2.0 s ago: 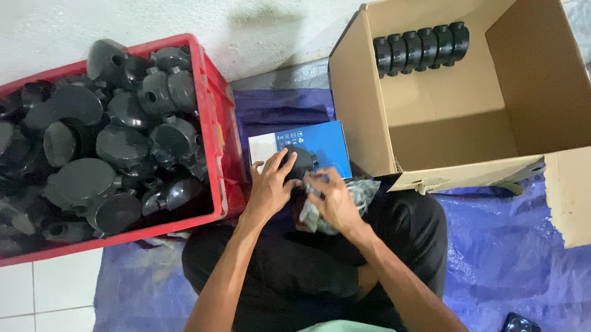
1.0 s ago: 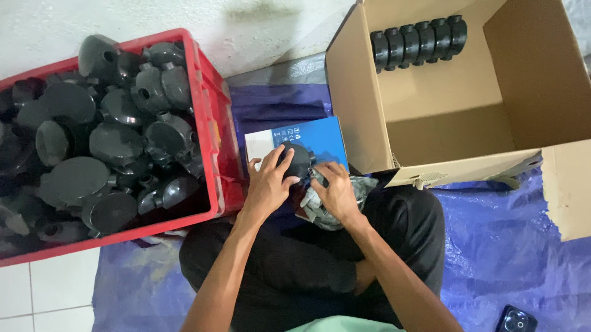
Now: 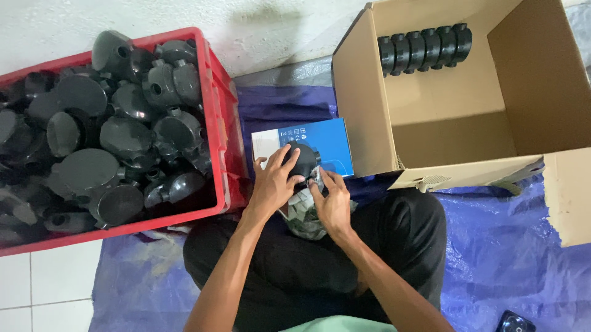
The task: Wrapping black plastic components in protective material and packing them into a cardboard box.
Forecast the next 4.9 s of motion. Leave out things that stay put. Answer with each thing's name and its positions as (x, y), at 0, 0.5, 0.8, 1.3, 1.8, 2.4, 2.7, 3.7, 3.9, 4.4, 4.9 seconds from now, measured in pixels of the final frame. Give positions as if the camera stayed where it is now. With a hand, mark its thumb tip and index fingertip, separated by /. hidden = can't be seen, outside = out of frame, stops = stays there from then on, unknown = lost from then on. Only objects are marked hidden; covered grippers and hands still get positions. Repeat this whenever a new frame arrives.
grey patterned cloth rag: (313, 208) (335, 189) (336, 192) (345, 196) (348, 195) (341, 205) (330, 212) (334, 216) (349, 215) (361, 206) (331, 208)
right hand: (313, 181)/(319, 168) (305, 175)/(308, 158) (318, 190)/(314, 168) (332, 167)/(334, 155) (321, 181)/(318, 168) (324, 181)/(323, 170) (322, 180)/(322, 174) (330, 175)/(327, 177) (338, 177)/(343, 162) (338, 178)/(339, 165) (318, 172)/(319, 165)

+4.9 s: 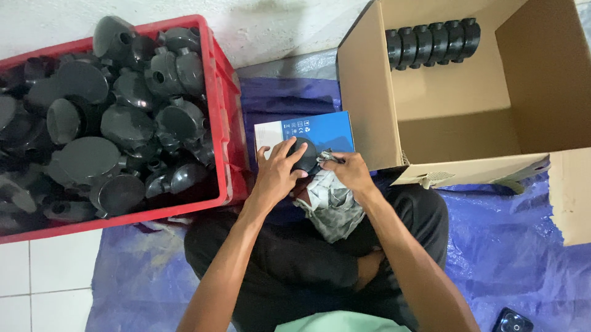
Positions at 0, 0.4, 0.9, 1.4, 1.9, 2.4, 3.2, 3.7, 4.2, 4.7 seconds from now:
round black plastic junction box: (302, 155) (303, 155) (307, 156) (307, 154) (310, 154) (309, 152) (315, 157) (320, 151) (309, 161) (302, 163)
grey patterned cloth rag: (333, 203) (360, 196) (340, 199) (362, 204) (361, 206) (308, 222) (337, 225) (368, 195) (362, 193) (363, 192)
left hand: (306, 175)/(306, 147) (306, 174)/(307, 147) (315, 174)/(306, 145) (299, 174)/(310, 151) (310, 170)/(310, 141) (311, 169)/(308, 140) (316, 174)/(314, 146) (325, 169)/(317, 124) (314, 182)/(299, 135) (304, 187)/(279, 152)
right hand: (321, 166)/(323, 158) (330, 176)/(323, 163) (327, 163)/(326, 153) (341, 176)/(342, 160) (337, 185)/(336, 169) (317, 178)/(318, 167) (335, 186)/(333, 175) (345, 179)/(345, 160) (331, 190)/(323, 165) (342, 194)/(347, 173)

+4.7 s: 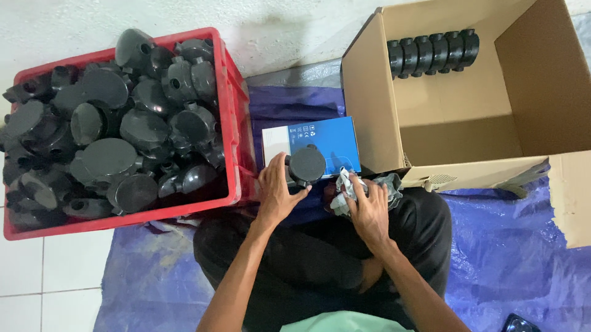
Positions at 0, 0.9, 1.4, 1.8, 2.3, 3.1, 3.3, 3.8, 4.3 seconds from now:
grey patterned cloth rag: (366, 194) (369, 182) (373, 176) (376, 189) (364, 184) (344, 196) (342, 203) (340, 200) (335, 207)
left hand: (309, 189)/(285, 154) (313, 180)/(298, 148) (313, 180)/(299, 147) (313, 182)/(298, 148) (310, 183)/(298, 148) (313, 179)/(298, 147) (314, 177)/(298, 146) (317, 176)/(296, 147) (315, 172)/(295, 147)
right hand: (345, 195)/(350, 175) (327, 177)/(324, 165) (330, 168)/(326, 157) (329, 181)/(328, 174) (319, 182)/(316, 173) (329, 162)/(329, 154) (328, 180)/(330, 170) (325, 177)/(330, 165) (320, 181)/(326, 169)

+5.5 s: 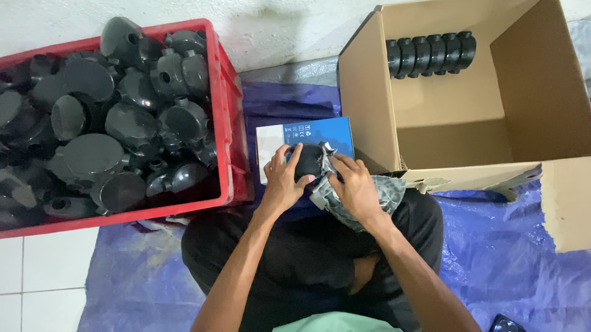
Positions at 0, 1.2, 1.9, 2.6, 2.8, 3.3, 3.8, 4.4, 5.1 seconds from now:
grey patterned cloth rag: (356, 196) (358, 196) (368, 196) (358, 201) (352, 207) (349, 215) (341, 207) (347, 204) (375, 197)
left hand: (313, 178)/(300, 146) (318, 174)/(306, 144) (314, 177)/(307, 143) (314, 176)/(308, 142) (314, 176)/(307, 141) (313, 176)/(307, 142) (312, 176)/(307, 142) (312, 176)/(309, 141) (310, 177)/(318, 142)
right hand: (330, 173)/(328, 162) (327, 189)/(327, 165) (338, 177)/(335, 156) (336, 170)/(338, 153) (335, 192)/(337, 168) (332, 195)/(334, 176) (339, 172)/(340, 160) (349, 171)/(347, 159) (334, 194)/(324, 181)

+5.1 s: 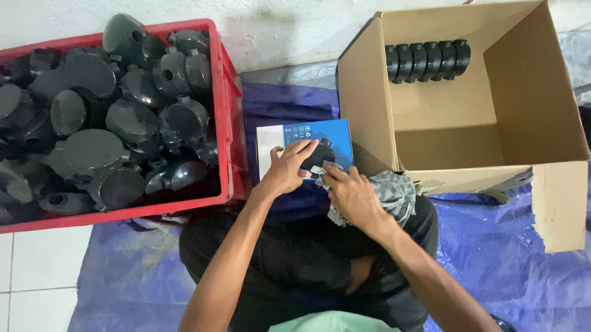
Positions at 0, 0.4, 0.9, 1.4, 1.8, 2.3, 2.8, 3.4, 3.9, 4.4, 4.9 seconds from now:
grey patterned cloth rag: (374, 196) (376, 192) (374, 192) (371, 193) (372, 194) (375, 192) (377, 190) (376, 193) (374, 195) (382, 201) (377, 210)
left hand: (309, 176)/(317, 142) (305, 171)/(314, 141) (318, 173)/(313, 147) (321, 175)/(312, 149) (329, 173)/(318, 145) (326, 175)/(320, 147) stops
right hand: (333, 193)/(324, 180) (337, 189)/(329, 173) (342, 180)/(334, 163) (343, 181)/(337, 164) (345, 184)/(337, 166) (345, 185)/(337, 169) (345, 179)/(339, 163) (338, 171)/(335, 156) (330, 174)/(329, 156) (339, 178)/(335, 162) (338, 178)/(332, 175)

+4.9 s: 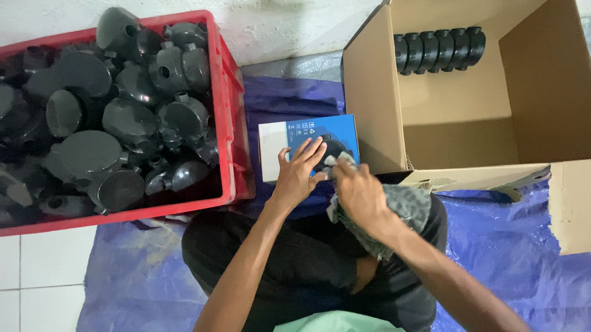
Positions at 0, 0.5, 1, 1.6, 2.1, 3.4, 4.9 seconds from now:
grey patterned cloth rag: (383, 212) (386, 192) (385, 187) (379, 197) (368, 215) (369, 211) (381, 186)
left hand: (327, 175)/(325, 145) (331, 177)/(318, 138) (330, 177)/(315, 137) (332, 177)/(314, 137) (330, 176)/(323, 145) (332, 175)/(325, 148) (329, 175)/(329, 149)
right hand: (343, 179)/(336, 176) (344, 159)/(336, 149) (333, 166)/(332, 147) (345, 165)/(337, 152) (354, 180)/(353, 167) (354, 177)/(353, 165) (341, 147)/(342, 143)

